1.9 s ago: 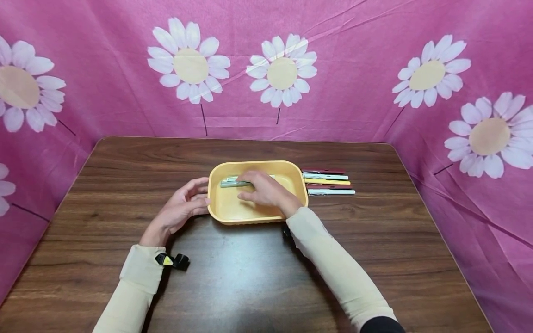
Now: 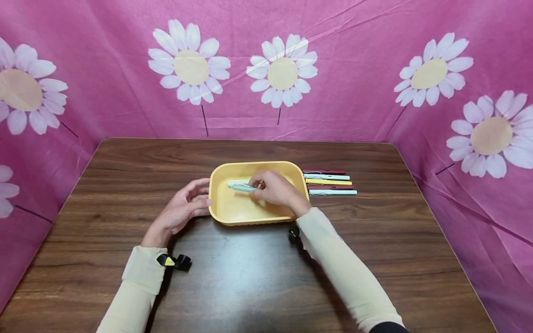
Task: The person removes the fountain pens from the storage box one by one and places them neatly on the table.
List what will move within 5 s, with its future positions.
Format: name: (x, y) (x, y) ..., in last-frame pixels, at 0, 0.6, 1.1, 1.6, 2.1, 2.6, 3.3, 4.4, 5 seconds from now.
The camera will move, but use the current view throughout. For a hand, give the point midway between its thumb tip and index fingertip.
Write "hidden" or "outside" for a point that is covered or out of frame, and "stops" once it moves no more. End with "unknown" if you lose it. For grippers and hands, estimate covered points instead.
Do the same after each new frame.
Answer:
teal blue fountain pen: (253, 190) (266, 182) (279, 176) (289, 175) (303, 172) (315, 174) (325, 176) (331, 191) (329, 196)
right hand: (254, 193) (267, 183) (280, 178) (292, 176) (306, 173) (318, 174) (329, 177) (335, 192) (333, 196)

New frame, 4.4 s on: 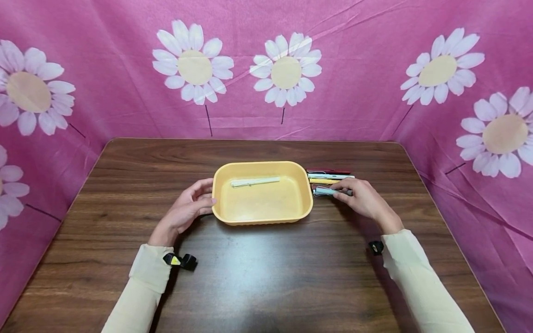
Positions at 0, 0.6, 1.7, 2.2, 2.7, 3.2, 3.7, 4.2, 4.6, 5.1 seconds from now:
right hand: (339, 193) (338, 197) (337, 199) (336, 190) (320, 181) (286, 182) (262, 179) (251, 175) (247, 183) (250, 186)

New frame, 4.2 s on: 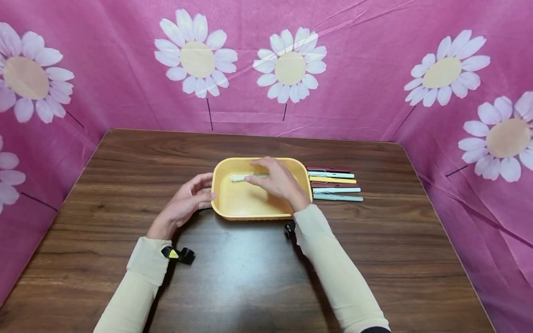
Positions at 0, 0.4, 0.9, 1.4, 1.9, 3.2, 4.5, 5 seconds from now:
pale green fountain pen: (253, 177) (253, 177) (256, 179) (255, 180) (254, 178) (266, 170) (293, 168) (307, 171)
right hand: (252, 171) (248, 179) (251, 183) (256, 184) (253, 180) (269, 173) (300, 170) (313, 172)

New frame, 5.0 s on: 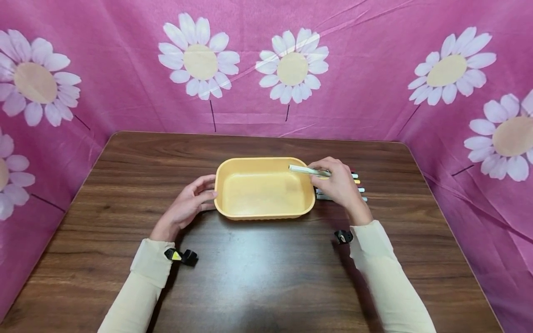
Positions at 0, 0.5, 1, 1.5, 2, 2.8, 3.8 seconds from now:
pale green fountain pen: (310, 171) (325, 173) (331, 175) (334, 174) (333, 169) (329, 165) hidden
right hand: (316, 172) (331, 175) (339, 176) (342, 177) (341, 170) (335, 165) unknown

